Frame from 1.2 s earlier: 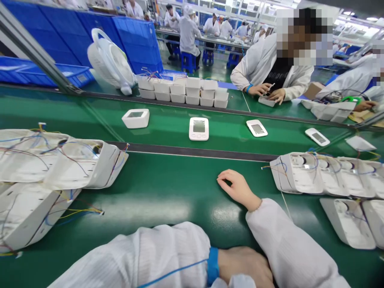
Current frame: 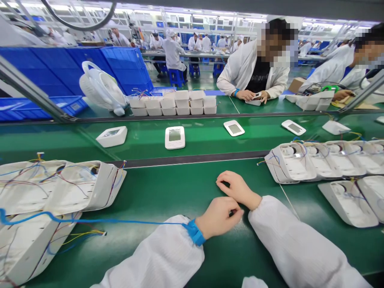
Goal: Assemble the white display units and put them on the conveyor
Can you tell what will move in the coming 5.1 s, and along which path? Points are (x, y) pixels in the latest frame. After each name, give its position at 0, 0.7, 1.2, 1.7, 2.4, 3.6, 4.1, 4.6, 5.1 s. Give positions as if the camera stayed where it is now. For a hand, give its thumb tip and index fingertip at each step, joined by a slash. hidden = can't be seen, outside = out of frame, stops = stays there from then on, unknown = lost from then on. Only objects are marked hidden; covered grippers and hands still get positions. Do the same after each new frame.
white display front panel: (234, 128) (234, 128) (234, 128) (234, 128) (205, 161) (232, 204) (237, 206) (229, 197) (236, 195)
white back housing with wires: (348, 203) (348, 203) (348, 203) (348, 203) (348, 203) (254, 203) (236, 203) stops
left hand: (240, 212)/(237, 220) (240, 212)/(237, 220) (239, 208)/(235, 218) (240, 211)/(238, 219) (215, 173)/(214, 165) (206, 181)/(223, 179) (219, 202)/(226, 190) (217, 199)/(220, 186) (207, 190)/(225, 189)
right hand: (219, 183)/(217, 186) (219, 183)/(217, 186) (219, 183)/(217, 185) (202, 148)/(203, 142) (223, 160)/(221, 156) (242, 214)/(238, 202) (247, 267)/(241, 221) (228, 181)/(227, 183) (226, 198)/(222, 201)

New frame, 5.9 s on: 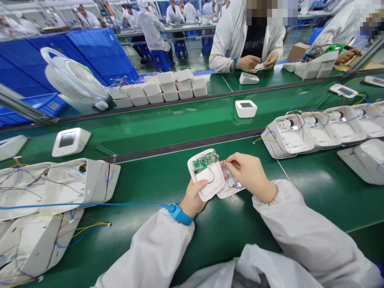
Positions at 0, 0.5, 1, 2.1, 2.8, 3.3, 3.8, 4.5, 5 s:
white display front panel: (206, 174) (205, 174) (210, 175) (213, 179) (213, 180) (222, 164) (211, 162) (202, 170) (204, 169)
left hand: (209, 181)/(218, 166) (206, 184)/(219, 167) (216, 184)/(216, 172) (217, 188)/(221, 172) (217, 188)/(225, 172) (211, 174)/(211, 159) (211, 180)/(204, 154) (211, 191)/(215, 166) (210, 189)/(215, 165)
right hand: (226, 163)/(225, 166) (222, 165)/(226, 168) (219, 171)/(222, 174) (218, 175)/(215, 154) (218, 173)/(216, 157) (224, 172)/(221, 179) (229, 162)/(230, 161) (223, 175)/(223, 175) (218, 173)/(217, 174)

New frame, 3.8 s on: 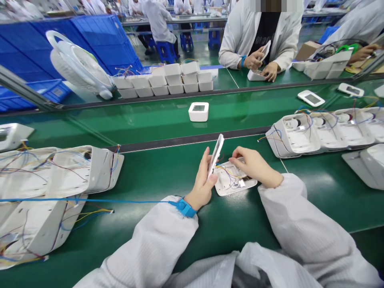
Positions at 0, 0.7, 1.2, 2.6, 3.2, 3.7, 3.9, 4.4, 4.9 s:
white display front panel: (215, 157) (206, 164) (208, 163) (210, 163) stops
left hand: (215, 174)/(209, 149) (214, 185)/(219, 161) (214, 183)/(219, 160) (214, 181)/(220, 162) (217, 182)/(220, 162) stops
right hand: (232, 158)/(234, 158) (226, 171)/(225, 171) (221, 168)/(220, 169) (222, 168)/(222, 171) (223, 169)/(223, 173) (224, 169)/(224, 168) (232, 165)/(231, 162) (220, 187)/(217, 174) (225, 203)/(226, 197)

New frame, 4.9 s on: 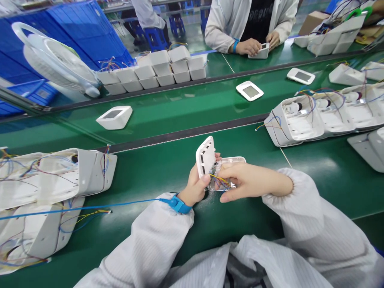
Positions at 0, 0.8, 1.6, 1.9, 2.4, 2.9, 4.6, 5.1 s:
white display front panel: (206, 158) (206, 157) (207, 157) (207, 157) (206, 158) (205, 159) (221, 166) (231, 177)
white back housing with wires: (227, 174) (227, 174) (227, 174) (227, 174) (227, 174) (227, 174) (243, 183) (239, 184)
left hand: (208, 177)/(217, 155) (208, 176)/(217, 156) (209, 176)/(218, 157) (210, 176)/(217, 157) (209, 176)/(217, 157) (208, 174)/(215, 157) (232, 192)/(216, 150) (231, 195)/(231, 160)
right hand: (220, 199)/(221, 192) (224, 179)/(222, 180) (225, 177)/(233, 180) (226, 172)/(231, 174) (227, 174)/(229, 176) (226, 173)/(229, 171) (230, 165)/(228, 169) unknown

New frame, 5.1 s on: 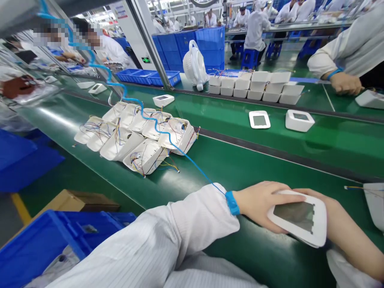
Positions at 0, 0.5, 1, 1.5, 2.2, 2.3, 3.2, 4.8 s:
white display front panel: (298, 216) (298, 218) (294, 216) (283, 199) (285, 206) (284, 205) (278, 180) (252, 117)
white back housing with wires: (301, 230) (297, 227) (294, 223) (284, 204) (287, 199) (287, 199) (278, 172) (252, 120)
white display front panel: (259, 120) (259, 120) (259, 120) (259, 120) (259, 120) (259, 120) (259, 120) (211, 102)
white back housing with wires: outside outside outside outside outside outside outside (354, 135)
left hand: (290, 234)/(306, 199) (287, 232)/(304, 201) (288, 241)/(300, 195) (286, 193)/(285, 177) (285, 193)/(287, 185) (284, 193)/(287, 185) (275, 178)/(267, 154) (221, 100)/(211, 97)

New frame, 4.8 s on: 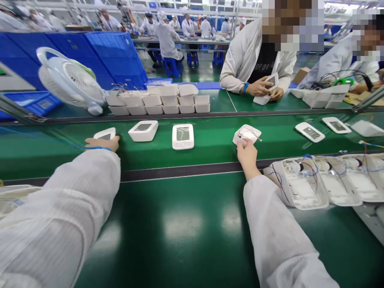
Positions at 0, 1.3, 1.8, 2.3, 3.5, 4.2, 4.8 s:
white back housing with wires: (247, 136) outside stops
left hand: (123, 127)/(107, 127) (194, 260)/(209, 220) (200, 261)/(211, 224) (204, 268)/(211, 225) (205, 262)/(213, 232) (204, 268)/(215, 234) (203, 273)/(217, 243)
right hand: (240, 142)/(242, 140) (230, 233)/(230, 221) (215, 263)/(217, 253) (215, 235)/(219, 237) (213, 234)/(215, 240) (216, 230)/(218, 228) (216, 235)/(210, 219)

